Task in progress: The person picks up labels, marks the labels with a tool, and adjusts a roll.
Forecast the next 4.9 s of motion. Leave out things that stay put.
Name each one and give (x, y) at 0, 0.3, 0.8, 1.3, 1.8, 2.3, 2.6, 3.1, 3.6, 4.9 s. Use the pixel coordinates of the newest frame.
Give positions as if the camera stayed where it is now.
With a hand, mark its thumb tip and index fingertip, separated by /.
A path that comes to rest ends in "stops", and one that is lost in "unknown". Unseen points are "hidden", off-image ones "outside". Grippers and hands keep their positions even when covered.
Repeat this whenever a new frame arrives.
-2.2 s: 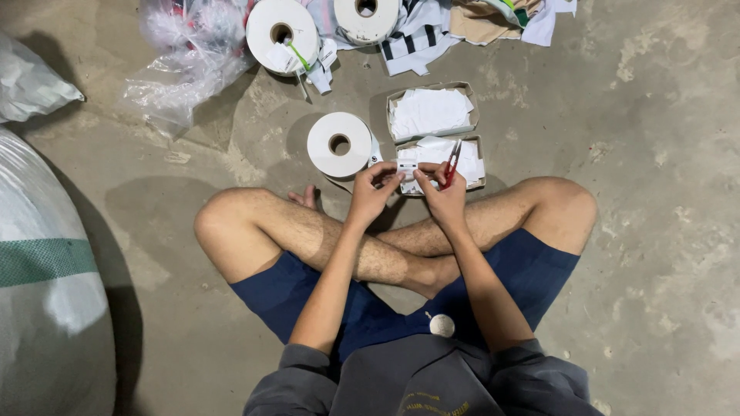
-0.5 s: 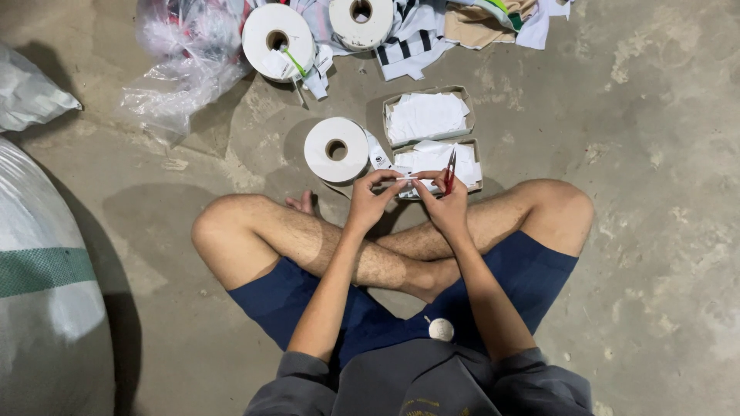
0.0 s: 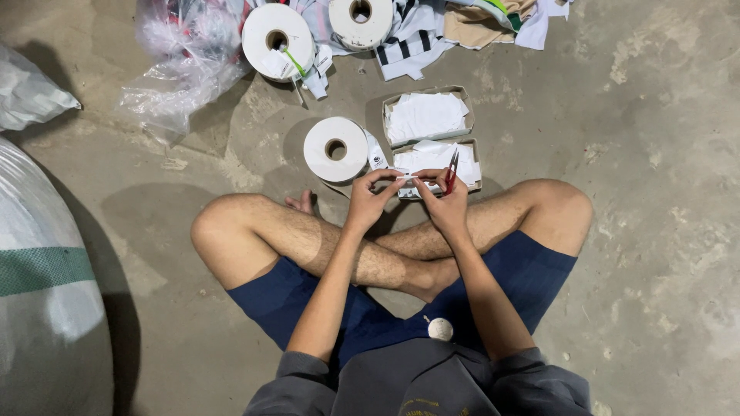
red thread snips: (451, 173) (452, 173) (458, 172) (459, 171) (462, 168) (464, 167) (447, 161) (428, 183) stops
white printed label strip: (407, 177) (408, 177) (412, 177) (412, 178) (412, 179) (414, 179) (390, 169) (389, 171) (394, 174) (407, 184)
left hand: (406, 180)/(403, 171) (405, 179)/(403, 172) (408, 175)/(408, 169) (406, 177)/(408, 173) (407, 176)/(408, 173) (411, 177)/(410, 172) (388, 167)/(391, 166) (383, 165)/(386, 164) (394, 169)/(397, 167) (409, 178)/(409, 172)
right hand: (413, 180)/(441, 195) (414, 179)/(442, 195) (416, 177)/(445, 192) (416, 179)/(446, 190) (418, 176)/(448, 187) (421, 173)/(447, 185) (451, 166)/(445, 182) (423, 190)/(426, 173) stops

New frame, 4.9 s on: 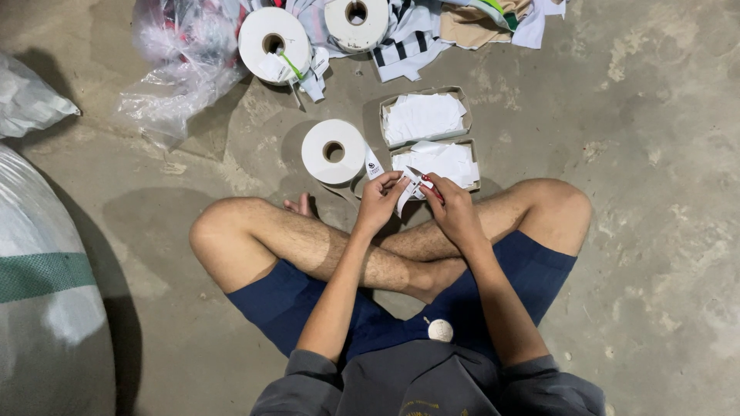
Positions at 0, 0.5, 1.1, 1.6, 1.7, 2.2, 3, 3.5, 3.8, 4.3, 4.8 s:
red thread snips: (427, 183) (451, 170) (497, 160) (447, 121) (426, 124) (493, 140) (452, 178) (459, 176) (452, 176) (462, 180) (430, 188)
white printed label strip: (406, 185) (406, 192) (386, 178) (379, 170) (380, 171) (385, 174) (405, 183) (412, 188) (407, 190) (386, 179) (395, 189)
cut white label: hidden hidden (462, 153) (457, 120) (457, 124) (456, 143) hidden hidden hidden hidden hidden
left hand: (408, 179)/(407, 173) (410, 181)/(409, 175) (389, 171)/(387, 169) (372, 165)/(373, 163) (376, 166)/(375, 164) (379, 170)/(380, 167) (418, 197)/(414, 192) (426, 208)/(425, 205) (407, 197)/(401, 172) (401, 185)/(399, 173) (405, 189)/(400, 172)
right hand: (421, 190)/(425, 176) (448, 177)/(450, 166) (486, 154)/(484, 159) (447, 127)/(452, 121) (425, 128)/(428, 123) (477, 139)/(476, 153) (441, 165)/(422, 172) (446, 163)/(424, 170) (440, 171)/(422, 179) (458, 164)/(437, 173) (409, 201)/(425, 197)

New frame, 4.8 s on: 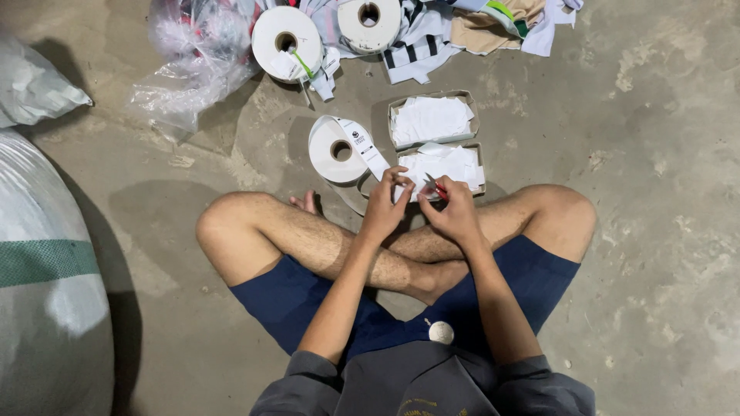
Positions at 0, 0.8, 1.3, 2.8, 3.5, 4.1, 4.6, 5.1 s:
red thread snips: (436, 187) (475, 175) hidden (462, 184) (464, 181) (465, 181) (463, 177) (441, 181)
white printed label strip: (401, 187) (416, 176) (417, 180) (417, 184) (416, 185) (417, 186) (417, 186) (398, 177)
left hand: (411, 187)/(407, 170) (424, 193)/(404, 162) (415, 187)/(411, 167) (411, 181)/(414, 179) (410, 179)/(412, 176) (411, 181)/(413, 178) (413, 181)/(415, 179) (394, 173)/(399, 171)
right hand: (414, 200)/(430, 196) (434, 181)/(464, 196) (418, 187)/(450, 202) (422, 189)/(454, 203) (422, 187)/(455, 201) (423, 187)/(456, 201) (423, 188)/(454, 199) (446, 178)/(446, 195)

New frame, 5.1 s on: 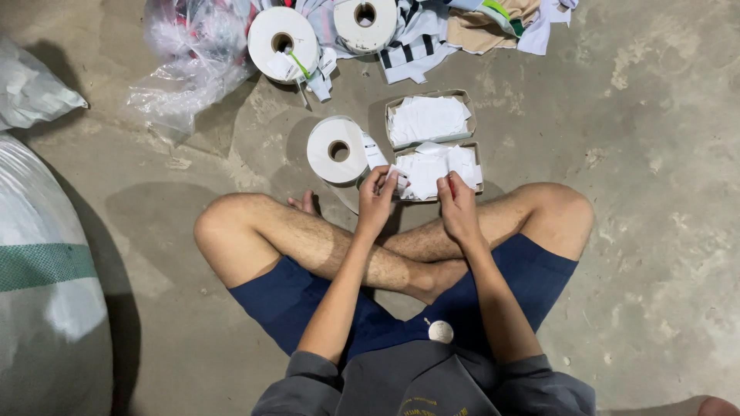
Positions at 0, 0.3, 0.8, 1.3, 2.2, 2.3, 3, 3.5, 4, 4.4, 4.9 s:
red thread snips: (440, 181) (428, 183) (424, 184) (425, 182) (421, 179) (421, 179) (449, 178) (506, 147) (419, 132) (457, 168) (459, 177)
white printed label strip: (397, 177) (390, 176) (398, 179) (400, 179) (406, 184) (405, 184) (404, 187) (383, 177) (392, 173) (420, 191) (411, 183)
cut white label: hidden hidden hidden hidden hidden hidden hidden (485, 140) (429, 122) hidden hidden
left hand: (393, 173)/(398, 171) (380, 168)/(384, 167) (391, 170)/(394, 169) (398, 173)/(401, 169) (405, 178)/(409, 173) (404, 178)/(408, 173) (412, 182)/(410, 180) (383, 176)/(385, 168) (388, 178)/(392, 171) (414, 200)/(425, 195) (390, 173)/(389, 169)
right hand: (444, 178)/(445, 195) (425, 189)/(425, 176) (420, 192)/(422, 177) (420, 187)/(425, 175) (418, 188)/(423, 176) (418, 189)/(423, 177) (433, 178)/(432, 178) (492, 139)/(492, 140) (418, 137)/(422, 138) (431, 176)/(449, 192) (427, 190)/(451, 200)

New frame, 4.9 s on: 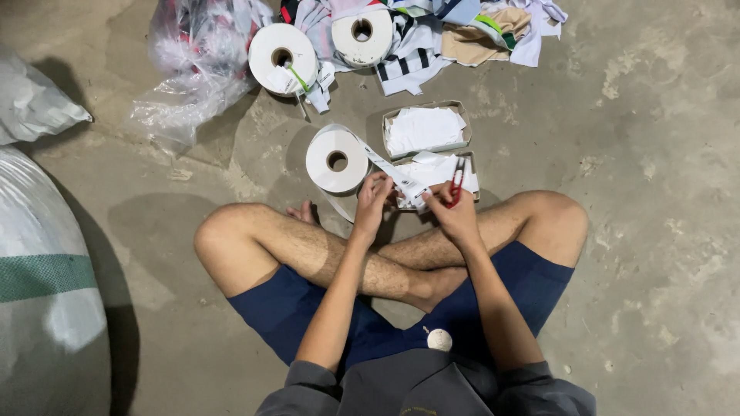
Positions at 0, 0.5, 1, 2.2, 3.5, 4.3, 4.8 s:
red thread snips: (457, 183) (451, 184) (448, 187) (449, 189) (453, 183) (422, 190) (422, 189)
white printed label strip: (409, 190) (407, 185) (407, 188) (411, 192) (403, 185) (393, 180) (399, 184)
left hand: (389, 179)/(388, 176) (407, 190)/(403, 184) (411, 194)/(408, 175) (407, 188)/(406, 185) (400, 183)/(400, 180) (384, 174)/(384, 172) (396, 181)/(397, 178)
right hand: (425, 196)/(450, 206) (419, 190)/(444, 205) (418, 195)/(446, 211) (415, 195)/(443, 212) (424, 188)/(445, 203) (419, 197)/(424, 184) (419, 196)/(424, 185)

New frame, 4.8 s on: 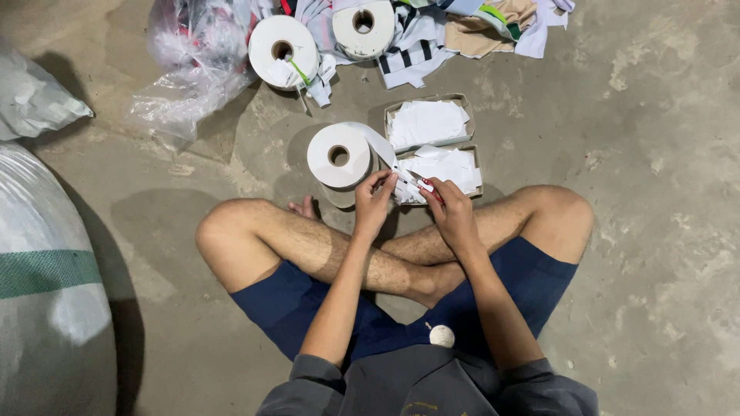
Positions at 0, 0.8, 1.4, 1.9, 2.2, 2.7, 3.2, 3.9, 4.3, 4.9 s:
red thread snips: (424, 184) (423, 183) (422, 182) (441, 175) (438, 190) (452, 176) (455, 176) (460, 175) (449, 183) (460, 175)
white printed label strip: (401, 179) (407, 180) (408, 183) (409, 192) (412, 189) (406, 189) (399, 177) (418, 195) (409, 185) (413, 185)
cut white label: hidden hidden hidden hidden hidden (431, 165) (420, 128) hidden hidden hidden
left hand: (398, 176)/(399, 172) (403, 181)/(402, 177) (404, 184)/(403, 180) (412, 184)/(409, 179) (413, 185)/(409, 183) (405, 179)/(400, 177) (397, 179)/(396, 176) (414, 192)/(403, 171) (406, 187)/(397, 168) (407, 186)/(399, 168)
right hand: (421, 191)/(427, 180) (421, 192)/(427, 180) (420, 192)/(427, 181) (440, 180)/(442, 174) (418, 191)/(422, 188) (428, 178)/(432, 177) (422, 135)/(428, 133) (429, 190)/(456, 197) (421, 192)/(445, 199) (425, 191)/(454, 198)

